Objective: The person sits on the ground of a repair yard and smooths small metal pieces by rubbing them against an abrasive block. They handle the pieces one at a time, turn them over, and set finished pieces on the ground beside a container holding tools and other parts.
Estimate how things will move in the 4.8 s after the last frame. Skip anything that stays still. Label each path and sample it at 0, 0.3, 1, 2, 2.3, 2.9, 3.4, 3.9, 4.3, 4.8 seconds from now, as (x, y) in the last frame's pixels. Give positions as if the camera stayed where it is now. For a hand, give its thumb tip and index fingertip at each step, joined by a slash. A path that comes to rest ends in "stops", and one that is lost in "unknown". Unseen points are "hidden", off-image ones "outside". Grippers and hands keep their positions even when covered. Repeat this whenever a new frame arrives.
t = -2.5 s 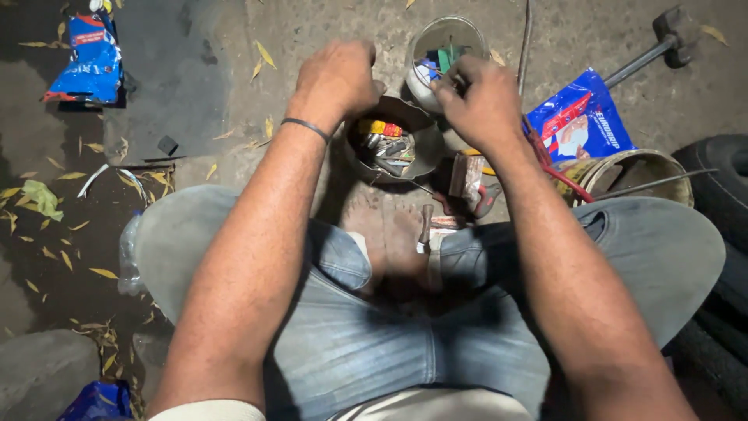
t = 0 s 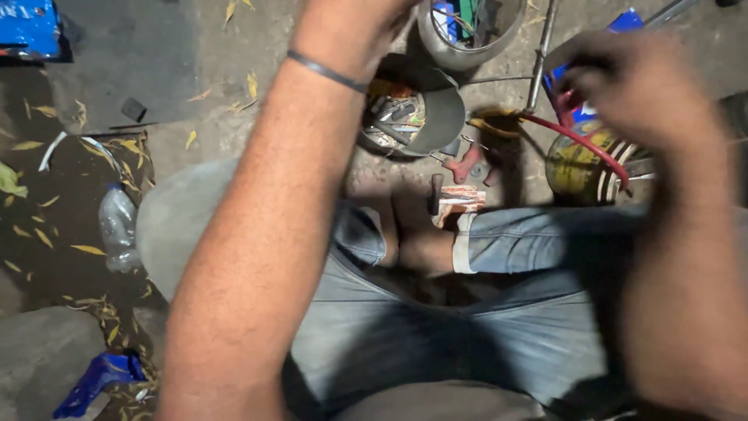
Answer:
worn orange-striped repair strip card: hidden hidden (152, 183) (527, 130) (491, 119) (488, 102) (530, 149) (485, 126) (512, 110) (519, 106)
orange-striped repair strip card: (463, 196) (463, 196) (463, 196) (463, 196) (463, 196) (455, 207) (465, 189) (475, 170) (511, 201) (511, 201)
right hand: (569, 84)/(553, 66) (709, 109)/(710, 84) (485, 179)/(488, 174) (592, 144)/(602, 129) (491, 168)/(491, 174) (451, 218)/(459, 212) (543, 180)/(530, 161) (476, 172)/(487, 172) (533, 158)/(542, 145) (540, 124)/(544, 115)

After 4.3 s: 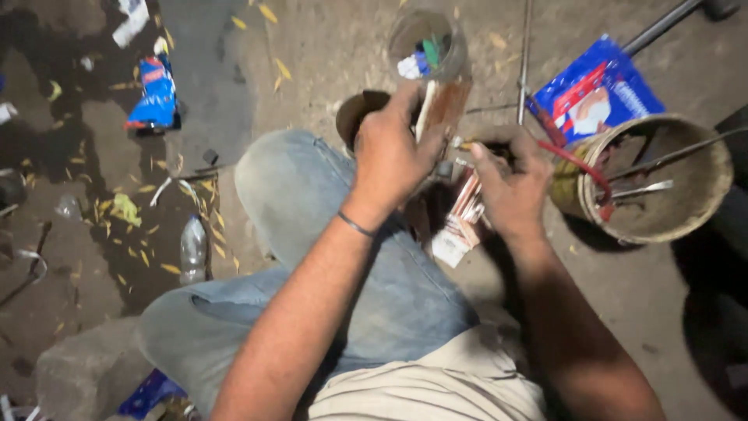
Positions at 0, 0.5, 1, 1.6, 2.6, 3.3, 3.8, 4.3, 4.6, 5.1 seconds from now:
worn orange-striped repair strip card: (442, 111) (450, 104) (421, 77) (389, 47) (478, 102) (402, 99) (347, 97) (204, 182) stops
left hand: (440, 130)/(424, 83) (460, 144)/(444, 100) (475, 84)/(468, 75) (329, 56)/(341, 58) (472, 129)/(467, 101) (482, 122)/(476, 109) (344, 159)/(336, 129) (249, 246)/(240, 241) (258, 207)/(243, 198) (262, 217)/(247, 212)
right hand: (478, 154)/(486, 142) (462, 118)/(466, 111) (478, 74)/(479, 66) (543, 116)/(539, 116) (520, 105)/(522, 91) (495, 103)/(501, 92) (543, 101)/(531, 106) (506, 208)/(509, 210) (448, 179)/(467, 176) (433, 175)/(452, 168)

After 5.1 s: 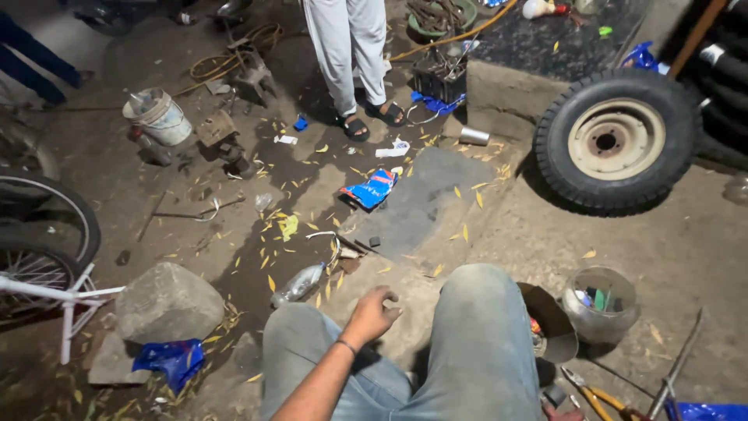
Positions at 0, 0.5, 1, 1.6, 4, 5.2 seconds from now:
solid brown repair strip card: hidden hidden outside outside (613, 346) (579, 354)
left hand: (400, 310)/(393, 299) (404, 288)/(402, 264) (371, 306)/(375, 298) (398, 299)/(400, 297) (560, 341)/(566, 328) (549, 345)/(558, 325)
right hand: (534, 393)/(552, 402) (583, 411)/(599, 411) outside outside (723, 352)/(743, 347) (621, 365)/(621, 361)

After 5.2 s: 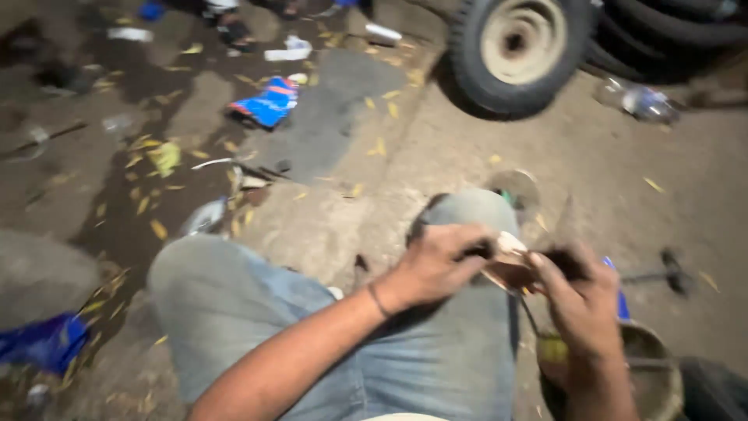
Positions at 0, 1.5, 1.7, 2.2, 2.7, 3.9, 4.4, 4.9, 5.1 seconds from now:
solid brown repair strip card: (510, 262) (503, 269) (503, 269) (494, 263) (491, 275) (484, 276) (485, 266) (497, 275) (475, 288)
left hand: (485, 260)/(494, 238) (481, 259)/(489, 250) (485, 259)/(490, 249) (484, 258)/(483, 248) (481, 262)/(485, 255) (478, 262)/(492, 246) (490, 243)/(480, 199) (486, 264)/(487, 255) (475, 276)/(473, 271)
right hand: (542, 265)/(542, 261) (524, 277)/(538, 263) (521, 276)/(532, 261) (510, 265)/(522, 254) (502, 259)/(513, 246) (498, 256)/(510, 244) (506, 264)/(521, 260) (503, 280)/(511, 272) (482, 290)/(491, 289)

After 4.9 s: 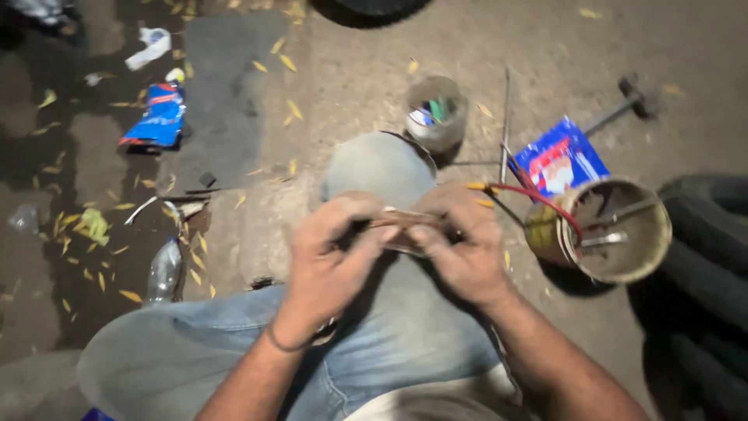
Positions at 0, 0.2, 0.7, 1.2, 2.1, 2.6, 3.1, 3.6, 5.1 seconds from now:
solid brown repair strip card: (403, 228) (394, 252) (286, 213) (281, 175) (296, 168) (282, 174) (350, 131) (334, 162) (380, 151)
orange-striped repair strip card: hidden (472, 232) (472, 232) (472, 232) (453, 190) (447, 187) (447, 187) (447, 187) (445, 180)
white-backed striped repair strip card: hidden hidden (437, 282) (437, 282) (467, 238) (453, 228) (453, 228) (453, 228) (442, 217)
small dark brown repair strip card: hidden hidden hidden hidden (496, 252) (491, 241) (387, 133) (339, 164) (382, 151)
left hand: (383, 226)/(379, 216) (378, 243)/(373, 240) (272, 230)/(254, 246) (257, 204)/(245, 187) (269, 188)/(253, 160) (257, 198)/(245, 174) (327, 134)/(331, 131) (318, 213)/(315, 205) (355, 168)/(360, 151)
right hand: (416, 228)/(421, 215) (392, 253)/(403, 245) (442, 207)/(444, 209) (451, 263)/(464, 248) (502, 264)/(496, 258) (500, 258)/(491, 250) (393, 157)/(405, 130) (450, 229)/(465, 209) (454, 188)/(456, 186)

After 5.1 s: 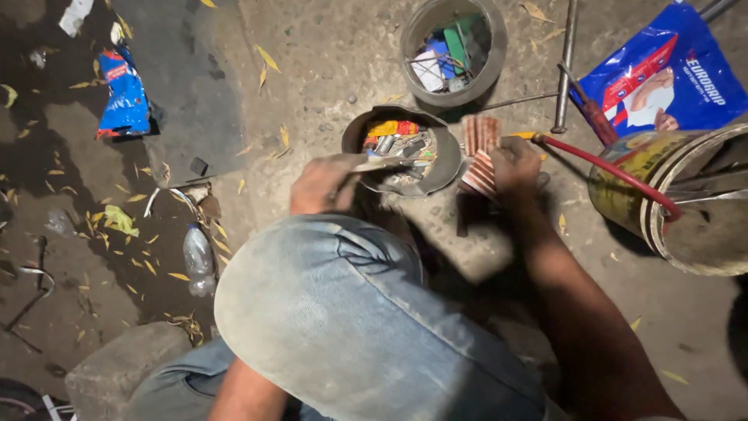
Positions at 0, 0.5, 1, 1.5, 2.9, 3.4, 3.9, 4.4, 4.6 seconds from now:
solid brown repair strip card: (380, 165) (418, 175) hidden hidden hidden hidden hidden hidden hidden
orange-striped repair strip card: (480, 134) (595, 105) (239, 245) (431, 158) (355, 218) (359, 224) (352, 211) (342, 202) (338, 201)
white-backed striped repair strip card: (479, 175) (431, 207) (305, 288) (383, 229) (361, 195) (375, 213) (387, 222) (380, 215) (378, 222)
small dark brown repair strip card: (383, 165) (423, 173) hidden hidden hidden hidden hidden hidden hidden
left hand: (354, 180)/(355, 159) (310, 191)/(302, 172) (301, 404)/(272, 363) (340, 298)/(359, 242) (321, 222)/(318, 208) (324, 247)/(319, 223) (359, 247)/(358, 224) (344, 223)/(353, 209) (346, 234)/(353, 221)
right hand: (494, 149)/(497, 143) (588, 130)/(586, 137) (310, 288)/(323, 262) (444, 208)/(447, 200) (392, 216)/(370, 178) (383, 216)/(376, 185) (371, 247)/(390, 257) (342, 267)/(357, 275) (347, 255)/(349, 231)

